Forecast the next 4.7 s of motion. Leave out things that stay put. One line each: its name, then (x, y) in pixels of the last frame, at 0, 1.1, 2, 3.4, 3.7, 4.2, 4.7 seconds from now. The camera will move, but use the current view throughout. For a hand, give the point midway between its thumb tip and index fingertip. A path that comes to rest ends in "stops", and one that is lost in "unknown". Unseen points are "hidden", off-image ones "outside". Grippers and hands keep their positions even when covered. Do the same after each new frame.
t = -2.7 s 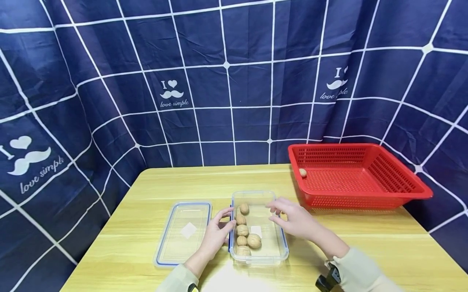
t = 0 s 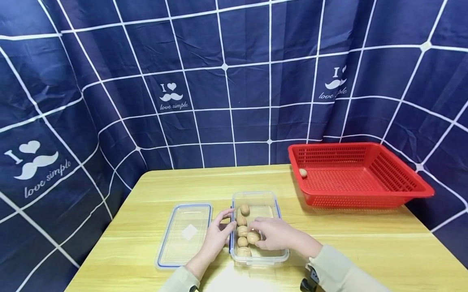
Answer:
light brown walnut: (253, 237) (255, 223) (271, 207) (319, 181) (331, 175) (338, 177) (319, 187)
right hand: (258, 240) (261, 227) (277, 210) (327, 183) (339, 178) (346, 178) (346, 180)

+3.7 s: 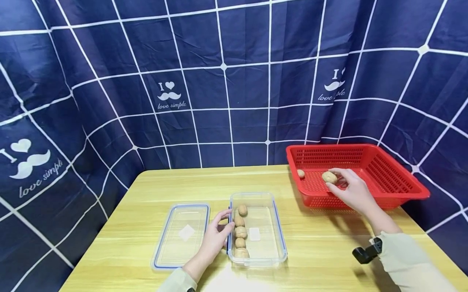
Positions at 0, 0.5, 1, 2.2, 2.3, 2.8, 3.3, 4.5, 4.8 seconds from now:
light brown walnut: (330, 177) (337, 178) (319, 188) stops
right hand: (338, 179) (344, 179) (344, 182) (325, 186) (321, 187) (305, 195) (291, 203) (262, 231) (257, 237)

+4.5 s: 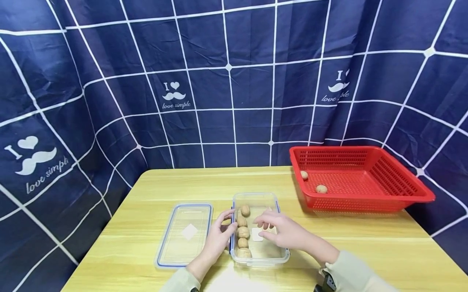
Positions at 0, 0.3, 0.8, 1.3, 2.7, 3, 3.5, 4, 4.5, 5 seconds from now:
light brown walnut: (244, 254) (244, 254) (244, 254) (244, 254) (245, 253) (245, 254) (245, 254) (246, 254) (249, 249) (254, 238)
right hand: (265, 231) (260, 237) (258, 249) (255, 255) (251, 259) (252, 259) (250, 259) (252, 258) (258, 252) (261, 241)

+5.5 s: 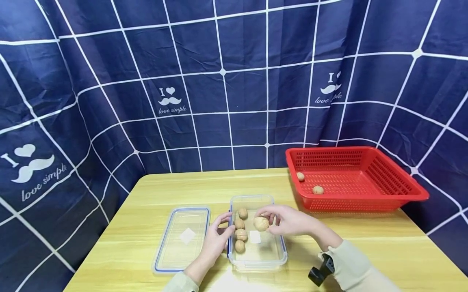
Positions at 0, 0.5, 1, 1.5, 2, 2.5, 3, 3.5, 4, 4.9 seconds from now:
light brown walnut: (261, 223) (278, 205) (300, 191) (318, 181) (329, 176) (336, 179) (337, 180) (344, 177) (352, 172) (352, 172)
right hand: (269, 225) (287, 208) (309, 194) (327, 183) (337, 178) (343, 181) (347, 179) (338, 178) (324, 176) (300, 187)

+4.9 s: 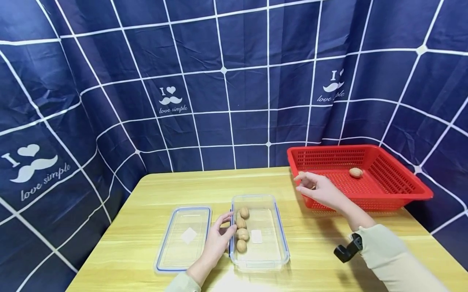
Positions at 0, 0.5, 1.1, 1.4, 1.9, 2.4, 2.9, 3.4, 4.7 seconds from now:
right hand: (303, 187) (293, 195) (280, 207) (273, 212) (258, 227) (251, 237) (250, 243) (248, 251) (249, 247)

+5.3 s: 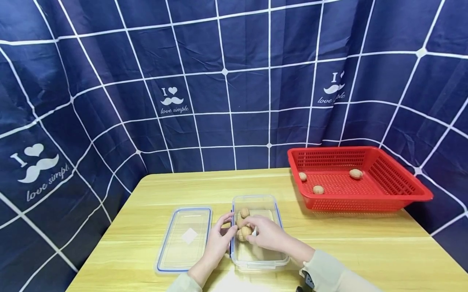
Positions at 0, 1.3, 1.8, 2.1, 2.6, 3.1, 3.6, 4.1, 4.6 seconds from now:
light brown walnut: (246, 232) (270, 203) (286, 194) (297, 188) (315, 180) (327, 178) (332, 178) (339, 181) hidden
right hand: (250, 234) (275, 205) (293, 195) (303, 189) (321, 180) (334, 178) (340, 177) (339, 181) (333, 177)

